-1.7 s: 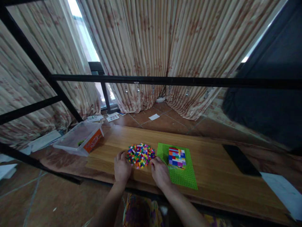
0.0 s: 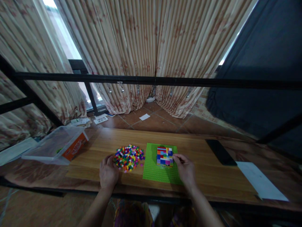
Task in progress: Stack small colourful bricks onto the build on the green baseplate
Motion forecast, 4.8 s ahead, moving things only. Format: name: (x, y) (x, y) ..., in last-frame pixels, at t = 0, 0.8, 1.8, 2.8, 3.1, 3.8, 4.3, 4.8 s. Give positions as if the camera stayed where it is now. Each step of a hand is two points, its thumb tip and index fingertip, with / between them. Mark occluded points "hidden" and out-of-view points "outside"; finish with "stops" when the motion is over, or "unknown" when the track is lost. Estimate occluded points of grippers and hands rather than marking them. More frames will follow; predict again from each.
right hand: (174, 157)/(172, 156) (169, 156)/(168, 155) (159, 154)/(158, 154) (160, 153)/(161, 152) (170, 154)/(168, 152) (140, 165)/(135, 165) (139, 165)/(135, 168) (152, 163)/(149, 164)

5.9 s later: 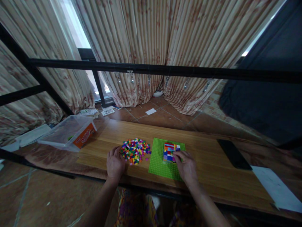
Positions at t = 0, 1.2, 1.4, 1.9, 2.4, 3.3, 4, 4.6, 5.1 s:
right hand: (174, 155)/(172, 155) (176, 156)/(171, 154) (176, 156)/(171, 154) (177, 158)/(172, 154) (164, 163)/(158, 159) (138, 160)/(136, 163) (173, 154)/(171, 154) (173, 152)/(170, 154) (175, 158)/(169, 154)

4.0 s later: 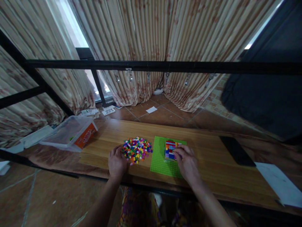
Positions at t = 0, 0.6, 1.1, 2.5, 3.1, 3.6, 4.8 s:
right hand: (175, 152)/(172, 152) (175, 150)/(172, 153) (176, 156)/(171, 152) (158, 168)/(152, 166) (137, 163)/(137, 165) (142, 163)/(140, 167) (168, 148)/(168, 149)

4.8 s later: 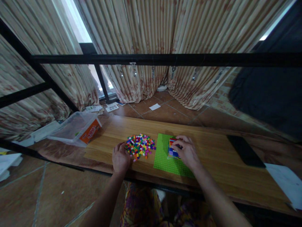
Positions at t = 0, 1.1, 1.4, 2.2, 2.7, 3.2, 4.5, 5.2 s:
right hand: (172, 145)/(172, 147) (163, 152)/(161, 153) (147, 159)/(143, 160) (141, 157)/(138, 155) (141, 156)/(140, 156) (150, 150)/(146, 151) (172, 151)/(170, 149) (162, 177)/(155, 174)

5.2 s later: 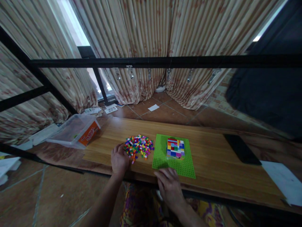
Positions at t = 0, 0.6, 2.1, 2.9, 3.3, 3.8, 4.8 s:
small magenta brick: hidden hidden hidden hidden hidden (166, 179) (172, 146)
left hand: (124, 151)/(125, 146) (123, 151)/(125, 145) (123, 151)/(126, 146) (123, 150)/(125, 146) (144, 162)/(145, 161) (166, 176)/(165, 185) (159, 180)/(156, 182)
right hand: (160, 177)/(154, 174) (150, 163)/(147, 163) (150, 159)/(149, 160) (146, 147)/(145, 149) (152, 165)/(148, 166) (166, 181)/(163, 183) (172, 146)/(171, 147)

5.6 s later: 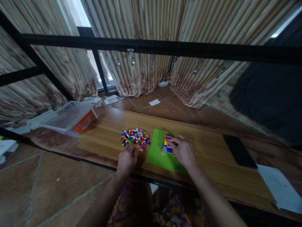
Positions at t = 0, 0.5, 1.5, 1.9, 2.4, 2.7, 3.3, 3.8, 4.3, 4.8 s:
small purple brick: hidden hidden hidden hidden (143, 148) (150, 149) (171, 143) (170, 144) hidden hidden
left hand: (136, 149)/(138, 146) (136, 148)/(137, 143) (143, 152)/(143, 147) (138, 151)/(140, 146) (142, 154)/(139, 146) stops
right hand: (169, 141)/(168, 144) (171, 147)/(166, 143) (147, 148)/(144, 148) (144, 148)/(144, 149) (145, 147)/(143, 148) (152, 149)/(149, 150) (172, 143)/(169, 144) (172, 144)/(168, 143) (172, 148)/(167, 143) (174, 148)/(171, 141)

